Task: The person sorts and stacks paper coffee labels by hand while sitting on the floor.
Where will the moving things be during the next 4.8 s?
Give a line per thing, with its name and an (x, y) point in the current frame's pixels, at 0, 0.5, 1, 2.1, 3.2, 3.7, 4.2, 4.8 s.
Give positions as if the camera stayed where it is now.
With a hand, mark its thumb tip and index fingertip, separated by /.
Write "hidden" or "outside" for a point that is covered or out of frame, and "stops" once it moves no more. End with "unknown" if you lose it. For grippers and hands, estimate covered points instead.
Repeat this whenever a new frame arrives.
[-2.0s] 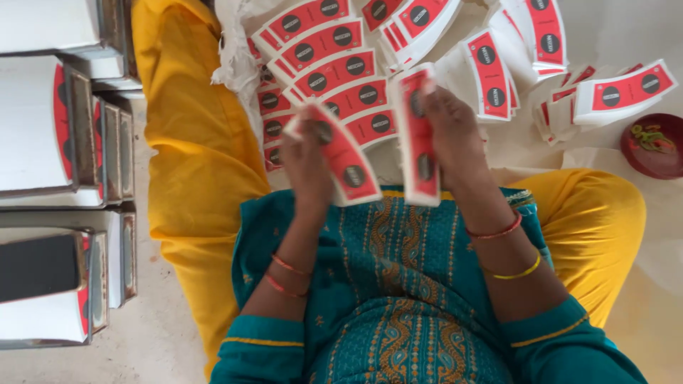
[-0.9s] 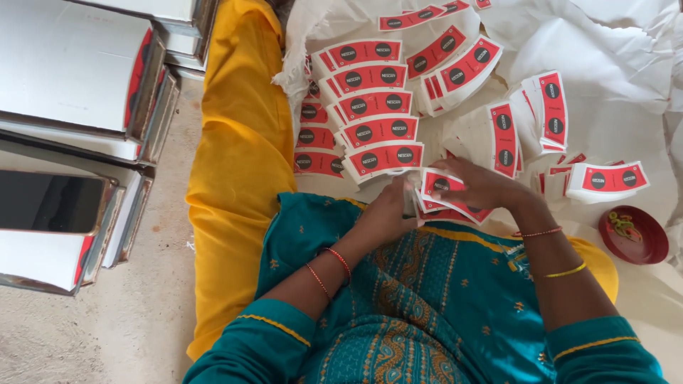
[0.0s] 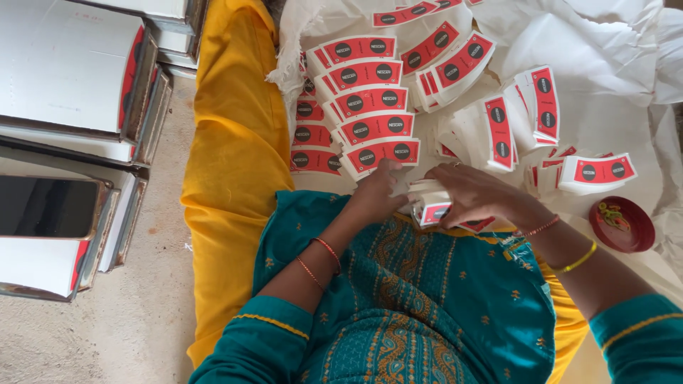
loose bunch of red coffee labels: (443, 207) (439, 213) outside (625, 298) stops
single red coffee label: hidden hidden (462, 187) (462, 187) (462, 192) (648, 318) (621, 303) (621, 303)
left hand: (411, 198)/(396, 165) (406, 186)/(399, 167) (413, 179)/(406, 169) (402, 178)/(395, 172) (406, 176)/(401, 171) (403, 176)/(395, 172) (342, 142)/(331, 131) (322, 125)/(317, 122)
right hand: (443, 230)/(428, 179) (433, 238)/(436, 187) (651, 248)/outside (578, 208)/(586, 194) (462, 192)/(468, 182) (681, 320)/outside (647, 220)/(659, 214) (403, 157)/(408, 150)

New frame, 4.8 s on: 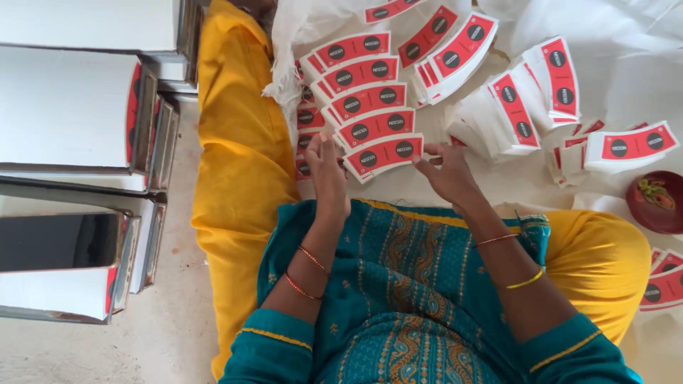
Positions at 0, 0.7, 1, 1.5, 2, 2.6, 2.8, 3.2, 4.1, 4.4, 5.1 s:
stack of red Nescafe labels 1: (352, 49) (369, 84) (399, 96) (443, 130) (457, 124) (407, 126) (403, 133) (407, 127) outside (630, 87) (613, 95)
stack of red Nescafe labels 2: (361, 74) (361, 109) (382, 117) (412, 140) (419, 125) (393, 144) (388, 145) (392, 141) (399, 150) (407, 149) (411, 149)
stack of red Nescafe labels 3: (369, 100) (353, 135) (366, 138) (387, 150) (388, 125) (381, 160) (373, 159) (377, 151) (370, 163) (374, 164) (379, 165)
stack of red Nescafe labels 4: (377, 127) (344, 159) (349, 158) (363, 161) (361, 131) (364, 170) (357, 172) (356, 163) (343, 175) (347, 177) (352, 176)
stack of red Nescafe labels 5: (385, 155) (335, 187) (328, 183) (330, 177) (327, 152) (340, 185) (333, 186) (331, 181) (325, 186) (330, 184) (332, 184)
left hand: (324, 138)/(322, 133) (328, 169)/(309, 163) (325, 168)/(306, 159) (339, 155)/(319, 137) (349, 154)/(341, 140) (342, 160)/(340, 158) (336, 160)/(335, 161) (333, 161)/(328, 158) (337, 161)/(329, 156) (344, 155)/(333, 154) (344, 155)/(336, 148)
right hand: (415, 158)/(421, 149) (365, 204)/(359, 206) (418, 151)/(425, 141) (438, 129)/(445, 123) (432, 135)/(442, 116) (405, 129)/(411, 111) (389, 136)/(398, 111) (398, 134)/(400, 108) outside (666, 80)/(670, 69) (492, 120)/(481, 113)

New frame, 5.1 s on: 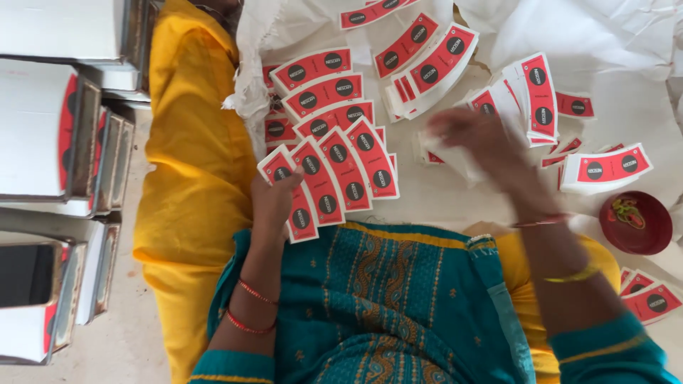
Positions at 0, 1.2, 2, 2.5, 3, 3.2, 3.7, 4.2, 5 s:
stack of red Nescafe labels 2: (375, 159) (359, 154) (576, 87) (579, 107) (563, 117) stops
stack of red Nescafe labels 3: (347, 171) (343, 164) (337, 160) (360, 166) (361, 162) (363, 164) (358, 163) (377, 179) (373, 156)
stack of red Nescafe labels 4: (320, 182) (326, 178) (313, 175) (333, 179) (334, 173) (332, 173) (334, 174) (350, 184) (348, 148)
stack of red Nescafe labels 5: (292, 195) (303, 194) (287, 193) (305, 192) (304, 186) (300, 188) (306, 191) (312, 198) (327, 180)
left hand: (300, 168)/(293, 160) (306, 164)/(301, 158) (290, 166)/(279, 155) (314, 165)/(305, 159) (315, 161)/(309, 151) (311, 164)/(308, 153) (307, 156)/(305, 148) (317, 164)/(318, 154) (348, 177)/(331, 154)
right hand: (452, 132)/(442, 125) (362, 127)/(369, 131) (605, 57)/(594, 53) (598, 109)/(590, 102) (447, 121)/(446, 97) (355, 152)/(369, 139) (341, 138)/(353, 136) (378, 143)/(364, 142) (362, 161)/(377, 147)

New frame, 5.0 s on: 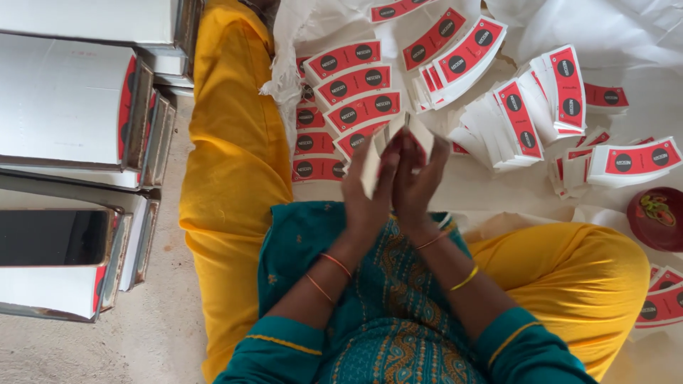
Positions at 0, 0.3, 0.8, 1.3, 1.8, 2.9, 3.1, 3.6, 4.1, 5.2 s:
stack of red Nescafe labels 3: (420, 139) (433, 148) (426, 162) (437, 164) (446, 167) (626, 90) (612, 95) (600, 69) stops
stack of red Nescafe labels 4: (393, 133) (392, 158) (385, 165) (395, 167) (400, 169) (376, 142) (373, 140) (402, 133) (410, 162) (412, 169)
stack of red Nescafe labels 5: (371, 163) (351, 165) (349, 171) (356, 170) (360, 172) (344, 159) (342, 158) (362, 151) (378, 151) (374, 166)
left hand: (392, 160)/(376, 139) (372, 148)/(366, 136) (367, 147)/(364, 138) (372, 147)/(371, 137) (375, 149)/(372, 137) (349, 133)/(339, 121) (347, 131)/(337, 121) (386, 156)/(380, 136) (387, 146)/(380, 146) (366, 128)/(376, 143)
right hand: (405, 146)/(421, 132) (424, 128)/(425, 119) (421, 134)/(417, 136) (436, 130)/(425, 136) (445, 132)/(437, 136) (662, 92)/(649, 83) (639, 102)/(624, 98) (430, 148)/(443, 96) (406, 155)/(411, 141) (417, 138)/(421, 149)

